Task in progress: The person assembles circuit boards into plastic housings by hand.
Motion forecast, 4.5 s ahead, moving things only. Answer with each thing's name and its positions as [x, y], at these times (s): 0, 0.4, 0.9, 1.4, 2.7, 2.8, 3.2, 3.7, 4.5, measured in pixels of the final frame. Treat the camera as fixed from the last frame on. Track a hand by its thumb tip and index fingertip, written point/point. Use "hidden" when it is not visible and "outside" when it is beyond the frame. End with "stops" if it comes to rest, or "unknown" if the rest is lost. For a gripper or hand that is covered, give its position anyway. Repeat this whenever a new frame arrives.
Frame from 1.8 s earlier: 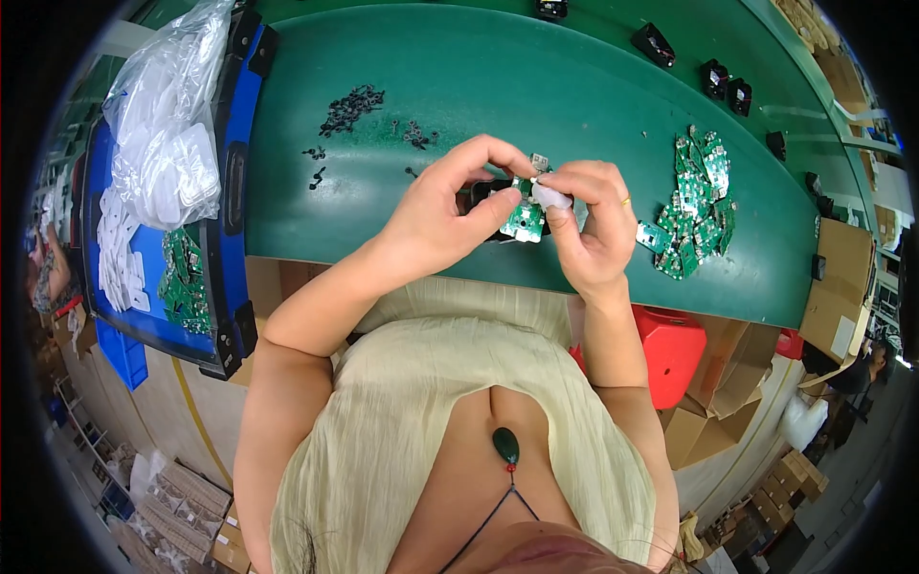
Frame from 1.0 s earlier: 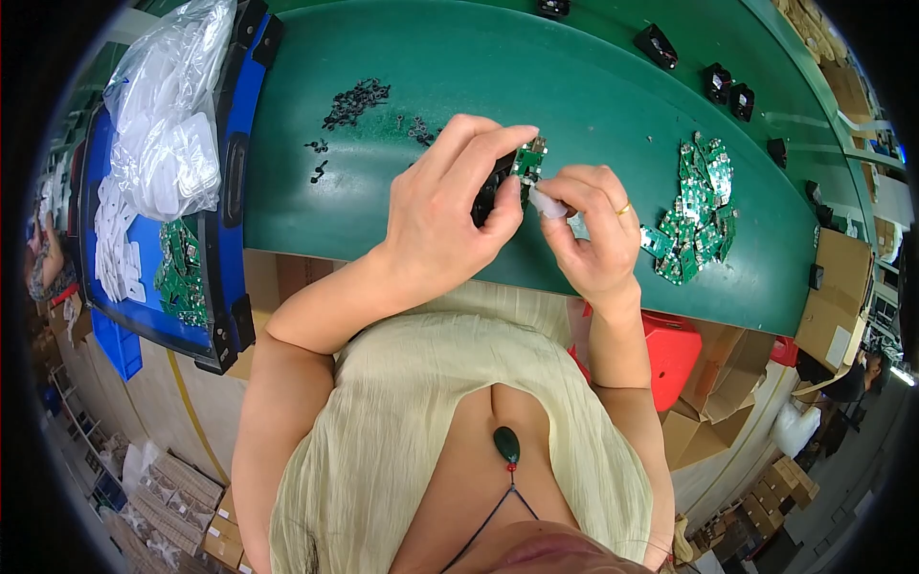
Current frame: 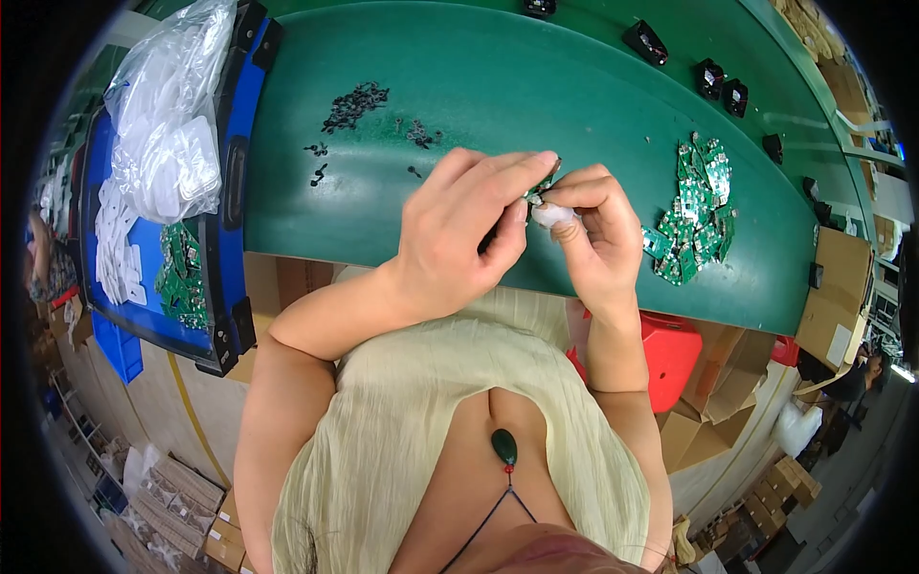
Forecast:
black plastic housing: [497, 227] [499, 201] [502, 165] [515, 169] [519, 174] [517, 173] [511, 177] [507, 176] [520, 174]
green circuit board: [540, 184] [529, 166] [518, 148] [540, 178] [503, 203] [507, 198] [525, 182] [520, 179] [524, 174]
left hand: [512, 197]/[548, 157] [526, 216]/[563, 179] [502, 161]/[495, 102] [507, 199]/[524, 116] [509, 178]/[522, 148] [510, 174]/[526, 147] [500, 160]/[521, 137] [506, 167]/[516, 136] [520, 174]/[521, 136]
right hand: [541, 210]/[550, 203] [548, 214]/[556, 214] [522, 201]/[557, 148] [532, 192]/[551, 162] [523, 212]/[519, 196] [524, 208]/[525, 194] [544, 194]/[548, 179] [549, 207]/[538, 178] [540, 211]/[534, 181]

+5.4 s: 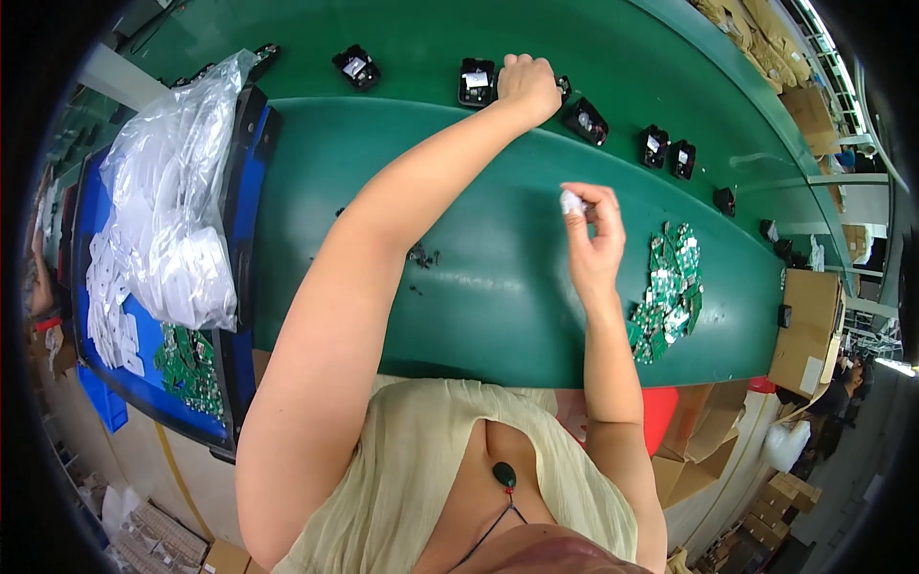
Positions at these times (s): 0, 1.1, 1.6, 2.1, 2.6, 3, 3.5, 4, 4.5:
black plastic housing: [559, 89] [488, 62] stops
black plastic housing: [356, 67] [446, 78] [594, 238] [605, 239] stops
black plastic housing: [477, 82] [432, 61] [586, 211] [628, 257] stops
black plastic housing: [584, 121] [630, 107] [632, 170] [640, 211] stops
black plastic housing: [653, 145] [654, 129] [649, 186] [662, 214] stops
black plastic housing: [682, 158] [682, 158] [682, 158] [682, 158] [650, 152] [584, 142] [504, 204] [482, 190] [490, 265]
green circuit board: hidden hidden hidden hidden hidden hidden [551, 216] [514, 199] [526, 247]
left hand: [559, 91]/[542, 72] [431, 63]/[428, 53] [571, 210]/[578, 193] [653, 126]/[650, 117] [650, 142]/[655, 119] [565, 129]/[558, 131] [502, 184]/[506, 180] [489, 171]/[483, 164] [490, 259]/[508, 249]
right hand: [569, 204]/[566, 189] [619, 119]/[640, 95] [624, 182]/[639, 148] [691, 249]/[705, 234] [668, 270]/[686, 255] [678, 267]/[685, 261] [582, 234]/[584, 208] [545, 227]/[550, 214] [547, 239]/[537, 232]

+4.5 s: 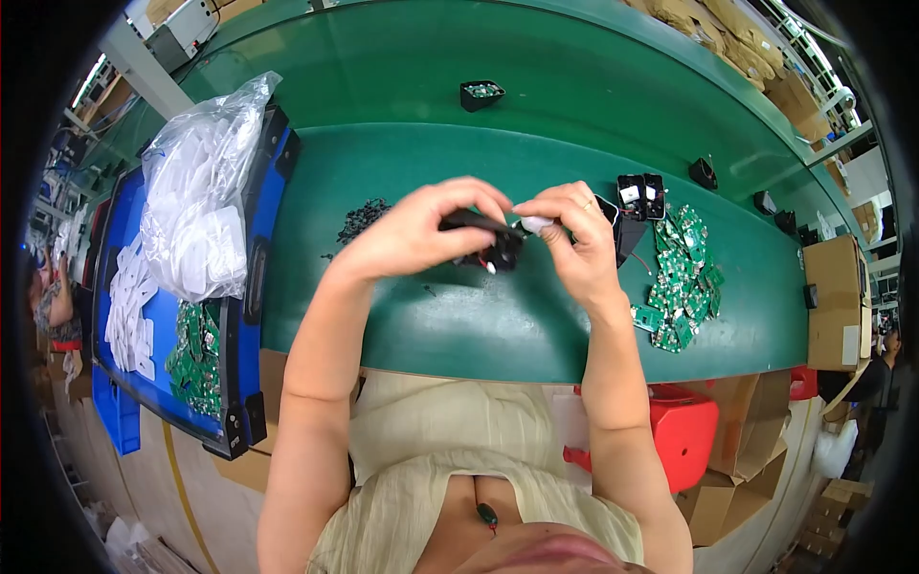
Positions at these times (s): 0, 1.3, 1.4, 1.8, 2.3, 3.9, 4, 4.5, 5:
black plastic housing: [482, 238] [448, 211] [449, 211] [448, 210] [479, 206] [468, 224] [467, 226] [468, 220] [460, 227]
green circuit board: [520, 228] [482, 205] [484, 203] [479, 202] [486, 203] [493, 226] stops
left hand: [486, 241]/[501, 229] [462, 190]/[453, 183] [460, 191]/[451, 184] [456, 190]/[449, 180] [475, 197]/[480, 186] [491, 220]/[492, 218] [492, 222]/[496, 214] [485, 223]/[487, 189] [485, 221]/[484, 189]
right hand: [539, 219]/[527, 210] [521, 220]/[511, 222] [523, 219]/[512, 221] [518, 217]/[508, 220] [517, 217]/[513, 219] [511, 234]/[509, 219] [519, 230]/[519, 214] [513, 233]/[512, 221] [514, 236]/[512, 222]

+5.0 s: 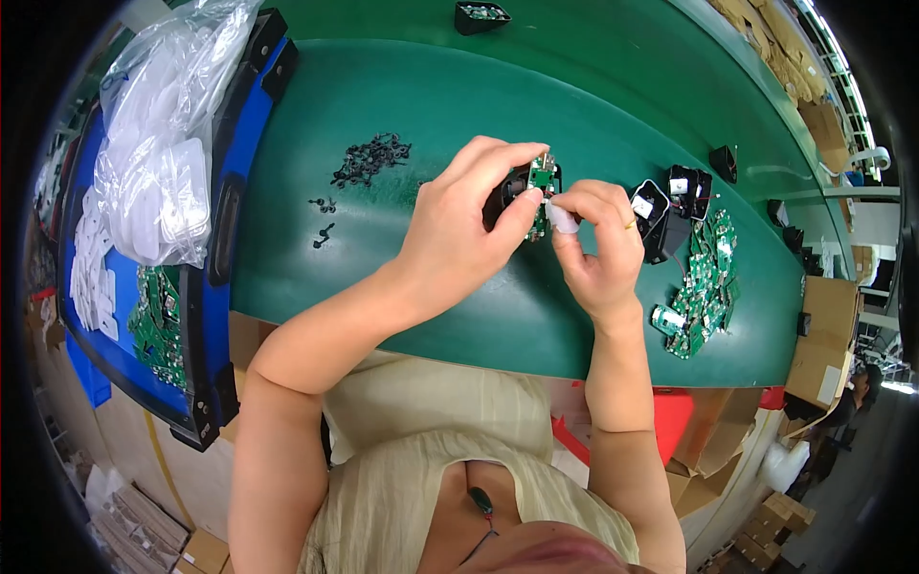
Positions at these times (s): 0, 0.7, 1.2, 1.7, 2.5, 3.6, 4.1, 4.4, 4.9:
black plastic housing: [508, 197] [508, 205] [512, 208] [516, 211] [536, 170] [535, 179] [543, 188] [550, 193] [532, 188]
green circuit board: [543, 189] [543, 182] [546, 184] [548, 185] [555, 162] [555, 192] [557, 194] [558, 199] [547, 187]
right hand: [555, 210]/[562, 197] [559, 218]/[564, 203] [558, 219]/[567, 200] [552, 225]/[561, 205] [557, 209]/[581, 156] [557, 210]/[566, 196] [559, 203]/[564, 193] [565, 210]/[565, 196] [552, 204]/[555, 187]

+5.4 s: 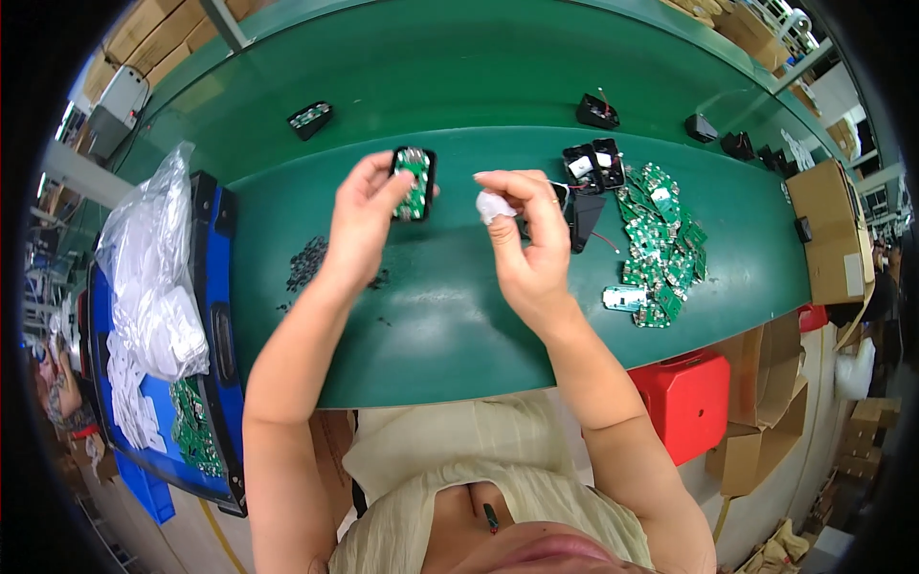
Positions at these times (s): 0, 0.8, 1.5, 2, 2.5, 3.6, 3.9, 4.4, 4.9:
black plastic housing: [412, 182] [398, 88] [365, 92] stops
green circuit board: [412, 184] [402, 82] [363, 86] stops
black plastic housing: [597, 112] [597, 112] [587, 108] [605, 260] [491, 294] [375, 236] [364, 245] [372, 249] [358, 250]
green circuit board: [625, 298] [625, 298] [625, 298] [625, 298] [625, 298] [438, 196] [435, 208] [445, 219] [433, 225]
left hand: [406, 169]/[414, 157] [396, 78]/[380, 79] [576, 126]/[568, 97] [523, 266]/[521, 195] [443, 254]/[452, 239] [411, 205]/[408, 201] [415, 212]/[408, 202] [429, 218]/[430, 197] [420, 222]/[424, 205]
right hand: [484, 207]/[483, 178] [670, 222]/[684, 207] [672, 210]/[681, 192] [545, 197]/[536, 184] [632, 289]/[642, 271] [463, 217]/[456, 181] [453, 229]/[461, 189] [466, 233]/[470, 196] [462, 230]/[463, 215]

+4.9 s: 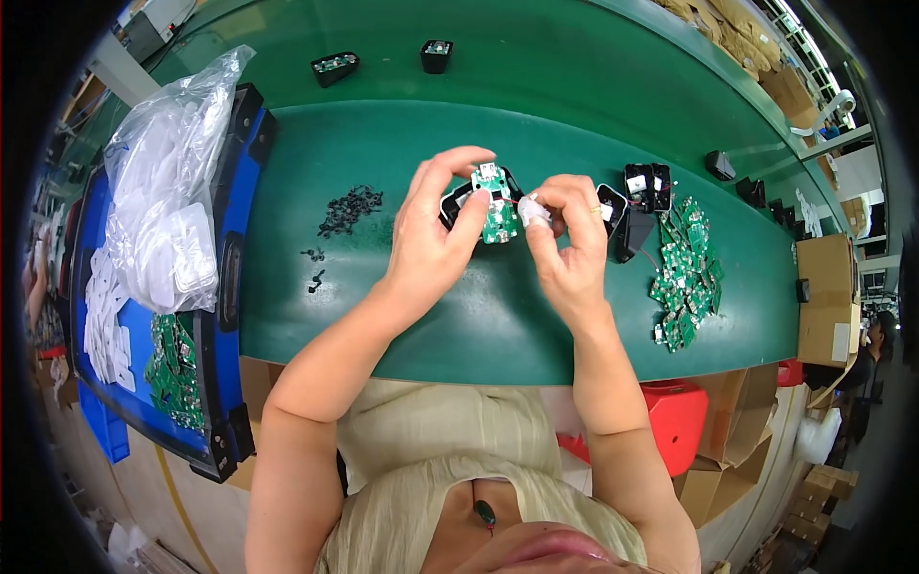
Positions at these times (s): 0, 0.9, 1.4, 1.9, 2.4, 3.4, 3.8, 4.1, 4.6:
left hand: [487, 196]/[494, 180] [500, 209]/[498, 201] [487, 209]/[490, 171] stops
right hand: [528, 214]/[534, 200] [521, 215]/[526, 204] [517, 223]/[524, 209] [519, 231]/[516, 209] stops

